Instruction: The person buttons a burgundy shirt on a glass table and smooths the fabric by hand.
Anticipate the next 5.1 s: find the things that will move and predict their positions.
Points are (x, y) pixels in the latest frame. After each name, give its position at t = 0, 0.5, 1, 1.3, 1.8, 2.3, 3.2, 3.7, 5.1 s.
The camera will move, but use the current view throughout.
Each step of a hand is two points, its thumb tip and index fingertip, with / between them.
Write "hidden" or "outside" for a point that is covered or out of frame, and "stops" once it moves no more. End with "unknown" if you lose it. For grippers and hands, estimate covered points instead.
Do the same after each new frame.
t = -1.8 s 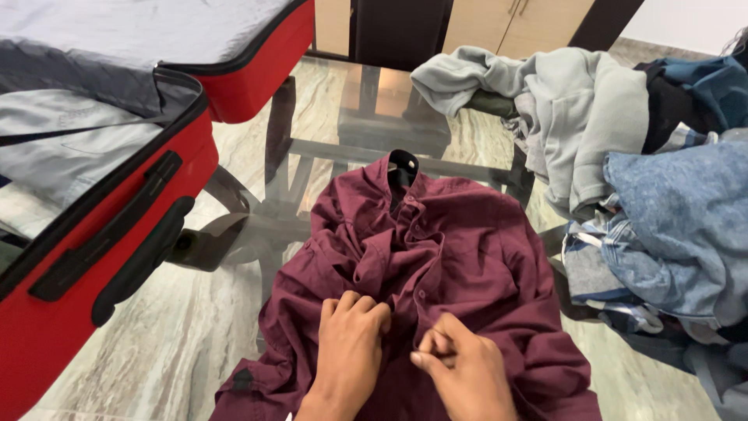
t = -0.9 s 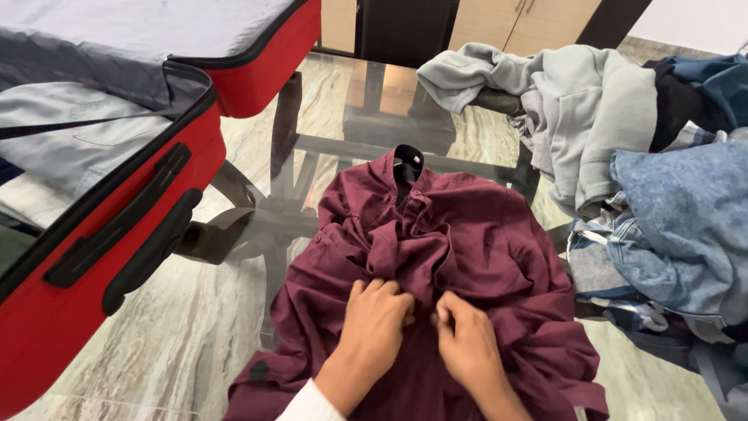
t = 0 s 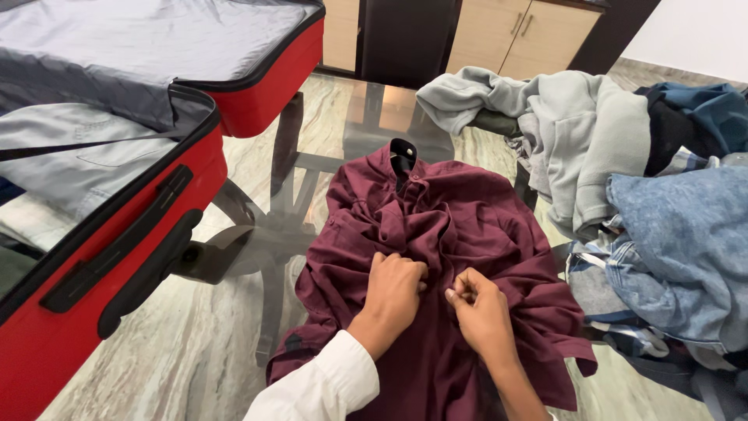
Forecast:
left hand: (417, 285)/(422, 282) (412, 292)/(421, 285) (426, 285)/(423, 279) (423, 283)/(410, 276) (423, 280)/(410, 280) (422, 280)/(410, 279) (418, 281)/(396, 256) (430, 280)/(421, 265) (362, 409)/(347, 377)
right hand: (449, 290)/(464, 296) (446, 291)/(468, 295) (440, 285)/(458, 292) (438, 282)/(455, 288) (445, 283)/(455, 283) (438, 286)/(461, 270) (431, 289)/(457, 286) (445, 289)/(469, 283) (514, 366)/(524, 361)

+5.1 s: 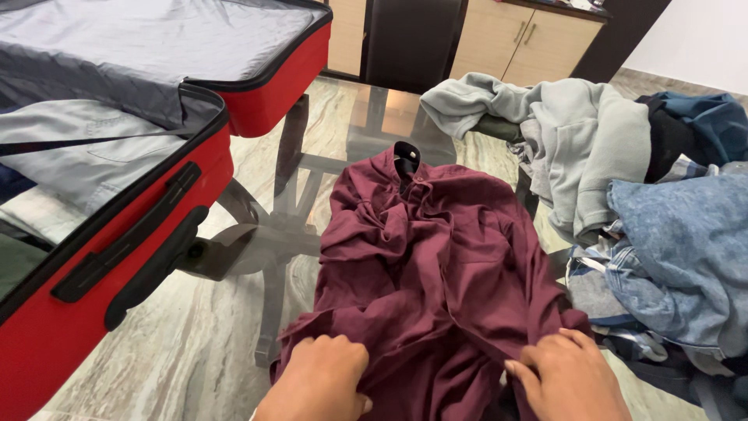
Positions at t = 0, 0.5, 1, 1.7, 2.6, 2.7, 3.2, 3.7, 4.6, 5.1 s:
left hand: (364, 408)/(349, 376) (336, 399)/(331, 385) (394, 402)/(395, 394) (412, 377)/(405, 379) (439, 344)/(438, 345) (439, 345)/(437, 346) (438, 345)/(438, 346) (440, 348)/(436, 343) (434, 350)/(435, 333) (444, 341)/(439, 325)
right hand: (515, 368)/(525, 363) (567, 417)/(581, 392) (559, 411)/(554, 369) (492, 378)/(504, 371) (452, 349)/(459, 343) (451, 352)/(456, 346) (451, 349)/(451, 346) (452, 355)/(458, 347) (452, 348)/(452, 351) (457, 342)/(449, 345)

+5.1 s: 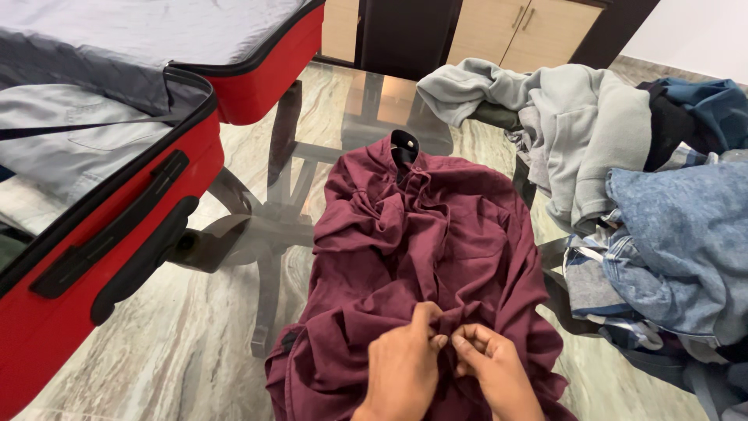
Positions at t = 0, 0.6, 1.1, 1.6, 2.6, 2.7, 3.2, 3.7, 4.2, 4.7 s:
burgundy button-up shirt: (421, 290) (424, 296) (425, 297) (421, 294) (423, 293) (422, 293) (423, 292) (424, 293) (422, 305) (425, 311)
left hand: (442, 337)/(437, 321) (418, 395)/(410, 379) (414, 407)/(405, 395) (436, 386)/(433, 380) (433, 368)/(432, 369) (432, 366)/(429, 366) (438, 366)/(435, 372) (437, 368)/(416, 314) (441, 362)/(422, 341) (444, 384)/(433, 371)
right hand: (455, 337)/(447, 340) (489, 413)/(494, 389) (473, 393)/(483, 383) (462, 384)/(486, 357) (454, 372)/(486, 353) (460, 370)/(485, 353) (445, 378)/(488, 359) (439, 374)/(480, 361) (457, 375)/(490, 354) (454, 372)/(477, 368)

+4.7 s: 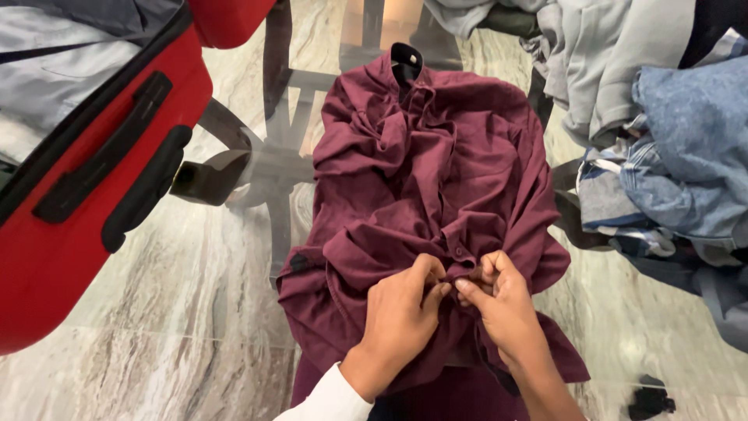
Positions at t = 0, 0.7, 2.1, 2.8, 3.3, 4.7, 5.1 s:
burgundy button-up shirt: (428, 225) (428, 217) (443, 220) (443, 223) (443, 223) (422, 90) outside
left hand: (446, 288)/(436, 277) (414, 344)/(403, 316) (437, 288)/(439, 275) (390, 198)/(381, 191) (390, 130)/(388, 114) outside outside
right hand: (458, 282)/(481, 277) (503, 337)/(510, 325) (542, 308)/(530, 282) (520, 238)/(521, 232) (471, 159)/(467, 154) unknown

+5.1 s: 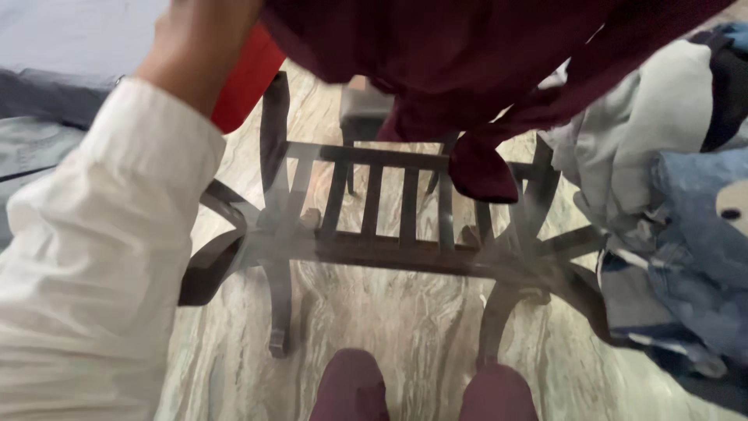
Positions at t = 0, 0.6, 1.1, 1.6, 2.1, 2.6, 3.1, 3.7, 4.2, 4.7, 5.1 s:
burgundy button-up shirt: (467, 58) (438, 251) (422, 291) (422, 291) (422, 291) (422, 241) (409, 232) (420, 226) (415, 243) (418, 255) (410, 257)
left hand: (266, 17)/(266, 19) (273, 302)/(278, 306) (370, 236)/(360, 211) (364, 300)/(340, 258) (347, 332)/(333, 302) (357, 116)/(329, 99) (314, 109)/(306, 110) (438, 146)/(434, 63) (362, 128)/(356, 125) (400, 166)/(405, 137) (295, 160)/(285, 137)

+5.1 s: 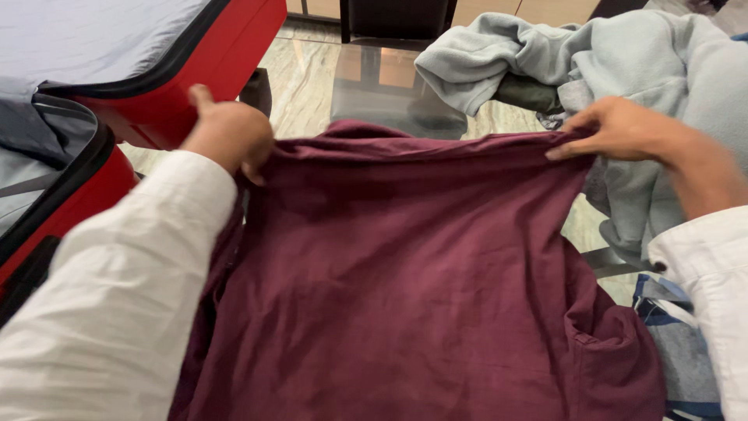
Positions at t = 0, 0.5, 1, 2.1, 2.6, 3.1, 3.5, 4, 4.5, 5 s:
burgundy button-up shirt: (403, 292) (400, 273) (397, 280) (397, 280) (397, 280) (397, 280) (397, 280) (397, 280) (392, 256) (403, 254)
left hand: (258, 188)/(246, 156) (232, 81)/(224, 63) (381, 202)/(374, 158) (418, 243)/(404, 212) (413, 370)/(397, 302) (399, 377)/(376, 309) (432, 415)/(412, 343) outside outside outside
right hand: (555, 157)/(564, 142) (548, 124)/(547, 103) (427, 202)/(421, 165) (458, 192)/(454, 173) (550, 308)/(563, 262) (569, 308)/(586, 262) (452, 409)/(448, 346) outside outside outside

